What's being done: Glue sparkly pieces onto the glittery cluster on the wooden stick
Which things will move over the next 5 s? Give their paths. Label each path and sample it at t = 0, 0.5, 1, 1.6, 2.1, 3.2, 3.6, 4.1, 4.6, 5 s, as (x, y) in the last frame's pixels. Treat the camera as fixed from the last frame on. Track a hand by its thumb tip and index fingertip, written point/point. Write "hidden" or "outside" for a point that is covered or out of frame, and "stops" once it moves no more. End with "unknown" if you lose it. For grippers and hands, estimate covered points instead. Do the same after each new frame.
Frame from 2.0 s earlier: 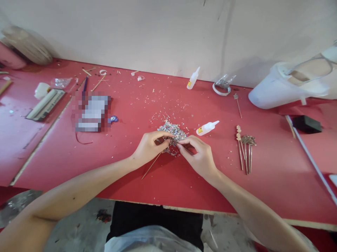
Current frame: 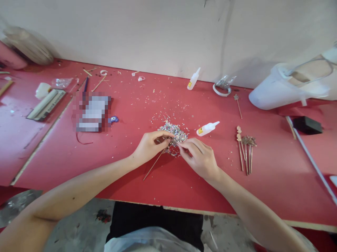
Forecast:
small metal tweezers: (180, 145) (180, 145) (184, 138) stops
right hand: (184, 147)/(178, 147) (183, 147)/(179, 147) (183, 142)/(181, 139) (175, 137)/(176, 137) (177, 138)/(178, 139) (176, 140)/(178, 140) (175, 139)/(178, 141) (175, 140)/(179, 142) (176, 139)/(176, 140) (178, 139)/(177, 136)

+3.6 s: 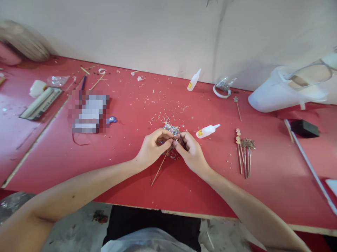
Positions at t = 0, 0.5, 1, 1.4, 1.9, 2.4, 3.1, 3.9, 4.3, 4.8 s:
thin stick with glittery ornament head: (162, 162) (163, 162) (163, 161) (163, 161) (164, 162) (165, 161) (155, 150) (158, 150) stops
small metal tweezers: (183, 141) (183, 141) (183, 141) (185, 140) (184, 140) (186, 140) (187, 136) (178, 151) (178, 151) (181, 146)
left hand: (172, 141)/(172, 138) (172, 142)/(173, 138) (172, 140)/(172, 138) (172, 140)/(172, 138) (172, 140)/(173, 139) (175, 140)/(175, 136) (167, 132)/(168, 123) stops
right hand: (175, 142)/(178, 144) (175, 142)/(179, 144) (175, 142)/(175, 142) (178, 141)/(176, 138) (177, 141)/(176, 140) (179, 142)/(178, 138) (185, 138)/(183, 137) (177, 154)/(174, 156) (178, 154)/(175, 155) (181, 148)/(177, 147)

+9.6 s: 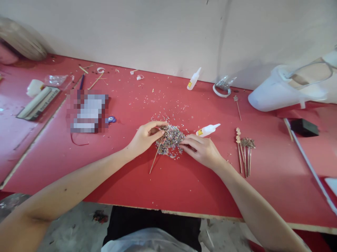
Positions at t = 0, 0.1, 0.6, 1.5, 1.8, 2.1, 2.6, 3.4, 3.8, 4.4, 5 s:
thin stick with glittery ornament head: (157, 150) (157, 151) (157, 151) (162, 156) (160, 151) (163, 166) (159, 153) (159, 146) stops
small metal tweezers: (183, 143) (183, 144) (186, 142) (192, 136) (189, 139) (191, 137) (189, 138) (187, 138) (185, 141) (182, 143) (185, 141)
left hand: (165, 132)/(168, 125) (165, 132)/(168, 125) (164, 133)/(168, 125) (167, 137)/(169, 130) (164, 131)/(166, 125) (174, 152)/(180, 147) (166, 133)/(168, 126) (162, 126)/(162, 119) stops
right hand: (183, 146)/(179, 145) (182, 146)/(179, 145) (183, 143)/(181, 145) (191, 136)/(189, 139) (185, 139)/(183, 138) (189, 136)/(186, 136) (187, 139)/(183, 136) (185, 140)/(181, 139) (181, 144)/(180, 139) (178, 146)/(176, 142) (180, 142)/(181, 141)

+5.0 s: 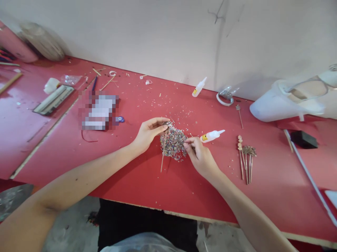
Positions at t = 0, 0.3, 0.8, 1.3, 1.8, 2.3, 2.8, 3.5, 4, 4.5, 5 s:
thin stick with glittery ornament head: (164, 147) (164, 147) (164, 147) (164, 147) (165, 148) (164, 149) (165, 149) (162, 158) (163, 153) stops
small metal tweezers: (190, 144) (182, 150) (186, 147) (187, 150) (192, 148) (188, 154) (187, 154) (193, 142) (191, 146) (191, 146) (186, 155)
left hand: (168, 127)/(169, 121) (168, 127)/(169, 121) (168, 127)/(170, 121) (169, 128)/(170, 122) (170, 129)/(171, 123) (170, 129)/(171, 123) (169, 129)/(171, 124) (174, 141)/(178, 135) (172, 133)/(174, 127) (171, 132)/(173, 125) (170, 129)/(172, 124)
right hand: (185, 145)/(186, 144) (179, 150)/(179, 147) (182, 146)/(183, 149) (186, 147)/(184, 148) (188, 147)/(186, 147) (186, 151)/(184, 152) (185, 152)/(183, 152) (190, 142)/(188, 143) (187, 146)/(187, 146) (188, 147)/(187, 148) (184, 155)/(182, 155)

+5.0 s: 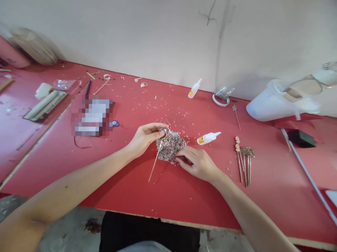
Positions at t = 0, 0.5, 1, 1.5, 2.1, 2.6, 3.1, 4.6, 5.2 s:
thin stick with glittery ornament head: (157, 156) (157, 156) (157, 156) (157, 156) (158, 159) (156, 156) (156, 157) (158, 151) (166, 160)
small metal tweezers: (182, 158) (184, 159) (188, 157) (188, 156) (186, 155) (188, 147) (189, 146) (179, 150) (182, 146)
left hand: (165, 133)/(166, 127) (165, 133)/(167, 128) (164, 133)/(167, 126) (165, 134)/(167, 127) (167, 139)/(170, 133) (163, 133)/(166, 126) (166, 135)/(167, 129) (163, 130)/(165, 124) (169, 140)/(171, 133)
right hand: (181, 159)/(178, 158) (181, 159)/(178, 158) (186, 156)/(183, 157) (186, 156)/(184, 157) (183, 156)/(182, 155) (184, 148)/(183, 148) (185, 146)/(184, 146) (178, 151)/(175, 151) (184, 146)/(185, 150)

